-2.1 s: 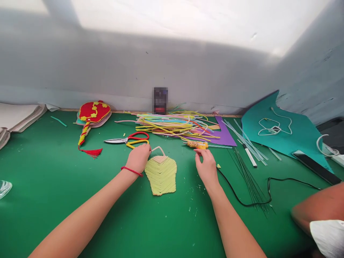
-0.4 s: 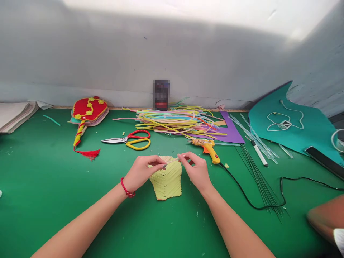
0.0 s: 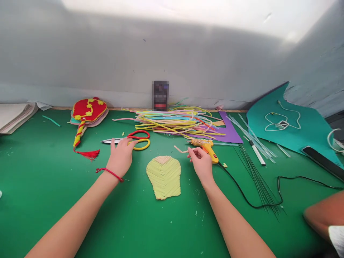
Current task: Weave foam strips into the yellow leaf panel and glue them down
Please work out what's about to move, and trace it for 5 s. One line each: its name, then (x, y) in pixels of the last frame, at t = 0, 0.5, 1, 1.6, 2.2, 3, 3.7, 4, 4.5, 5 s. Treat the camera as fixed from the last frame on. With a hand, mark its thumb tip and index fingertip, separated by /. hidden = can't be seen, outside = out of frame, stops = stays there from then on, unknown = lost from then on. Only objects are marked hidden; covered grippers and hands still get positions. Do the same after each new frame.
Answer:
short pale pink pipe cleaner: (182, 152) (173, 158) (174, 158) (175, 159) (167, 163) (165, 164) (163, 166) stops
left hand: (136, 150)/(142, 144) (165, 164)/(170, 156) (146, 148)/(147, 142) (152, 158)/(156, 159) (160, 158)/(161, 156) (157, 159)/(155, 159) (152, 159)/(153, 155) (154, 158)/(154, 159) (153, 160)/(153, 162) (153, 161)/(153, 163)
right hand: (189, 148)/(189, 154) (181, 154)/(181, 160) (181, 153)/(180, 160) (180, 154)/(180, 161) (174, 159)/(177, 166) (175, 156)/(175, 158) (174, 157)/(174, 160) (173, 157)/(174, 160) (172, 158)/(173, 160) (171, 158)/(174, 161)

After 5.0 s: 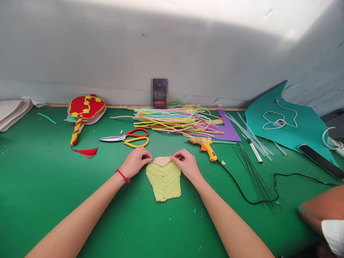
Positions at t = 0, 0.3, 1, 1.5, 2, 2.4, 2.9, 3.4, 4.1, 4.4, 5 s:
left hand: (152, 159)/(152, 161) (153, 158)/(152, 160) (158, 164)/(159, 154) (174, 187)/(166, 167) unknown
right hand: (170, 156)/(173, 159) (170, 156)/(173, 159) (173, 156)/(174, 159) (173, 156)/(174, 159) (173, 157)/(174, 160) (176, 154)/(175, 156) (167, 162)/(162, 156) (167, 162)/(162, 156) (163, 164)/(159, 157) (163, 164)/(159, 158) (165, 161)/(161, 154)

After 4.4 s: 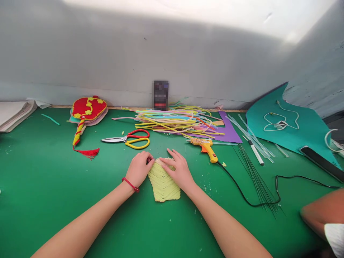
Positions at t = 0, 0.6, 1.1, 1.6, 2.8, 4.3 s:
long pale pink pipe cleaner: hidden hidden hidden hidden (167, 133) (176, 161)
left hand: (153, 159)/(153, 162) (151, 159)/(153, 157) (170, 182)/(167, 164) (169, 182)/(163, 162) (155, 164)/(160, 159) (159, 161)/(162, 162)
right hand: (164, 164)/(160, 159) (166, 162)/(162, 155) (167, 176)/(163, 161) (168, 171)/(166, 156) (170, 132)/(169, 132) (173, 165)/(171, 166)

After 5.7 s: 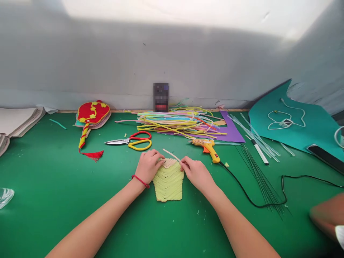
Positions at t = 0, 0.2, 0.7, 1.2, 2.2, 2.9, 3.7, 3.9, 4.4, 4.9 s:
long pale pink pipe cleaner: (180, 161) (179, 161) (175, 163) (169, 171) (169, 171) (169, 169) stops
left hand: (164, 160)/(164, 161) (162, 159)/(162, 160) (147, 149)/(148, 150) (161, 183)/(163, 170) (165, 184)/(166, 169) stops
right hand: (182, 163)/(181, 168) (182, 163)/(181, 168) (178, 166)/(179, 171) (171, 172)/(174, 181) (174, 174)/(175, 181) (172, 169)/(170, 172) stops

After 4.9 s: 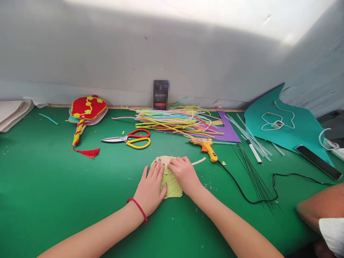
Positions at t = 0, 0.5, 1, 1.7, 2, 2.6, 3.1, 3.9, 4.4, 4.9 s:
long pale pink pipe cleaner: (168, 166) (169, 165) (173, 164) stops
right hand: (170, 166)/(170, 170) (170, 163)/(171, 166) (183, 162)/(175, 163) (181, 176)/(175, 161) (178, 182)/(173, 163) (177, 181)/(172, 164) (214, 148)/(216, 152) (183, 158)/(179, 159) stops

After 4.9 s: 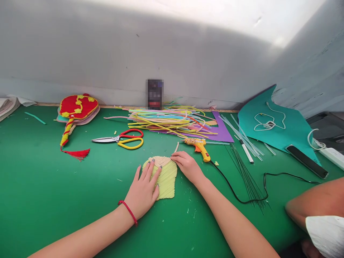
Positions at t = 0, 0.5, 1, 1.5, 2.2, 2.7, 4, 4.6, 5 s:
yellow hot glue gun: (199, 145) (199, 145) (199, 145) (198, 145) (207, 138) (187, 149) (183, 150) (176, 153) (176, 153)
right hand: (175, 160)/(169, 160) (168, 179)/(165, 161) (189, 172)/(172, 171) (198, 150)/(197, 148) (207, 143)/(207, 146) (179, 160)/(191, 153) (179, 160)/(186, 156) (172, 163)/(179, 160) (171, 163)/(179, 160)

